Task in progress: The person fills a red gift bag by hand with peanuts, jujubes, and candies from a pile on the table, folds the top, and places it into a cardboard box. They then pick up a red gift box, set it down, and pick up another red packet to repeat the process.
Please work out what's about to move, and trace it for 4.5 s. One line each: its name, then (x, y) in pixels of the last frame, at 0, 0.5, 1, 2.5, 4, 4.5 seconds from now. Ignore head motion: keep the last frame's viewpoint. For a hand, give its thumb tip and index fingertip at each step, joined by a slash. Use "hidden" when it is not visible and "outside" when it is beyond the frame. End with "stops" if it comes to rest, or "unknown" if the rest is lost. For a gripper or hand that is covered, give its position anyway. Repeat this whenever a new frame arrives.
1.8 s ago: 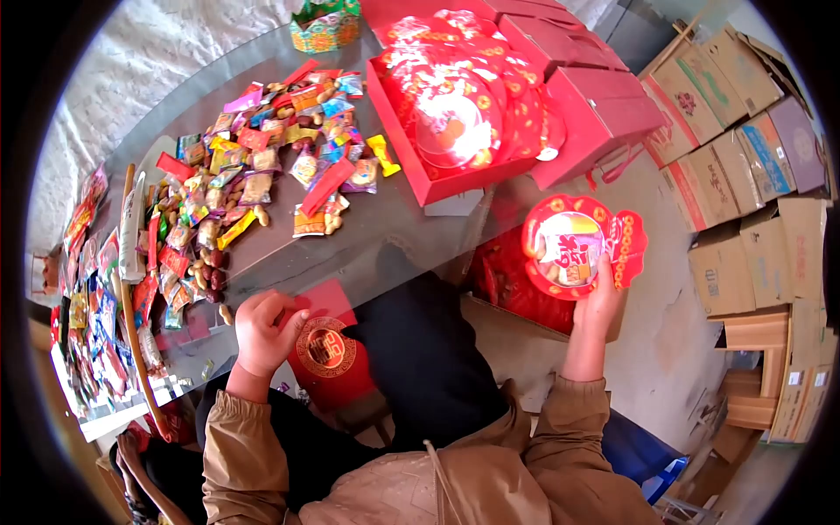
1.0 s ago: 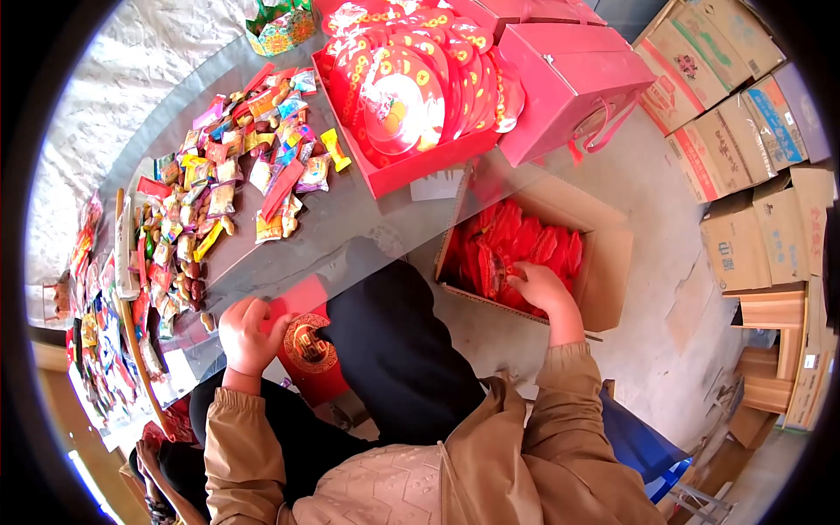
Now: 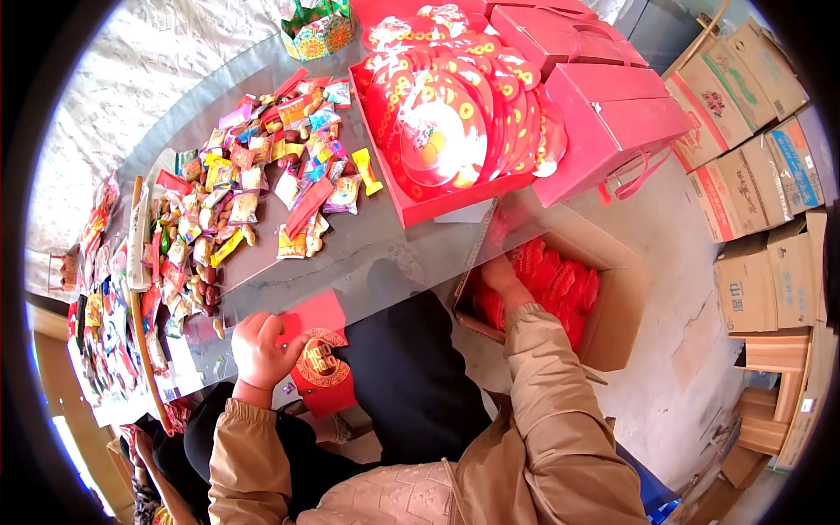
red gift box with gold emblem: (323, 361) (323, 361) (323, 361) (351, 353) (351, 351) (344, 350)
left hand: (305, 336)/(278, 336) (304, 339)/(279, 335) (293, 351)/(268, 348) (245, 491)/(242, 497) (244, 495)/(240, 498) (243, 498)/(239, 500)
right hand: (478, 250)/(482, 231) (493, 263)/(494, 256) (400, 345)/(400, 341) (342, 425)/(343, 424) (324, 421)/(322, 426) (340, 425)/(343, 429)

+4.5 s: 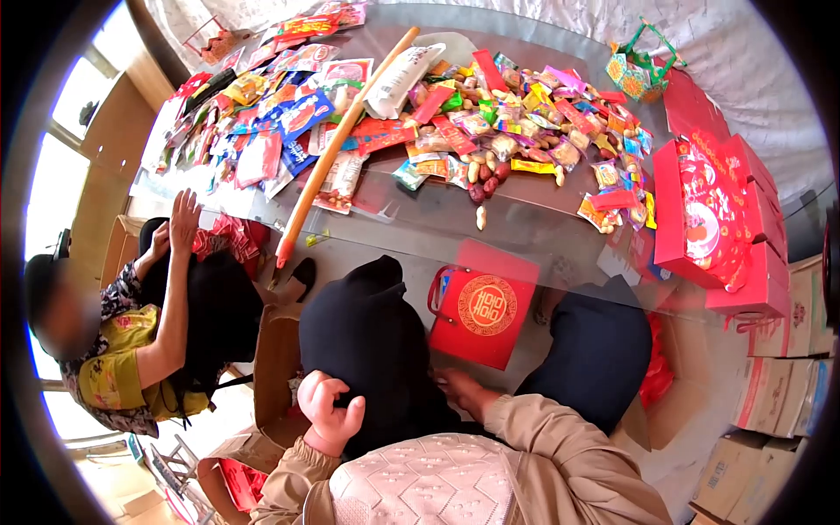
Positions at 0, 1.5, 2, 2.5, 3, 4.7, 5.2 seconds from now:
red gift box with gold emblem: (484, 310) (488, 291) stops
left hand: (364, 394)/(342, 392) (385, 389)/(365, 387) (383, 388)/(362, 387) (379, 386)/(359, 386) (373, 388)/(356, 389) (368, 389)/(351, 392) (365, 390)/(348, 392)
right hand: (436, 370)/(431, 374) (507, 343)/(505, 338) (519, 324)/(505, 325) (522, 322)/(508, 325) (519, 318)/(529, 319) (519, 256)/(562, 212) (517, 255)/(556, 209)

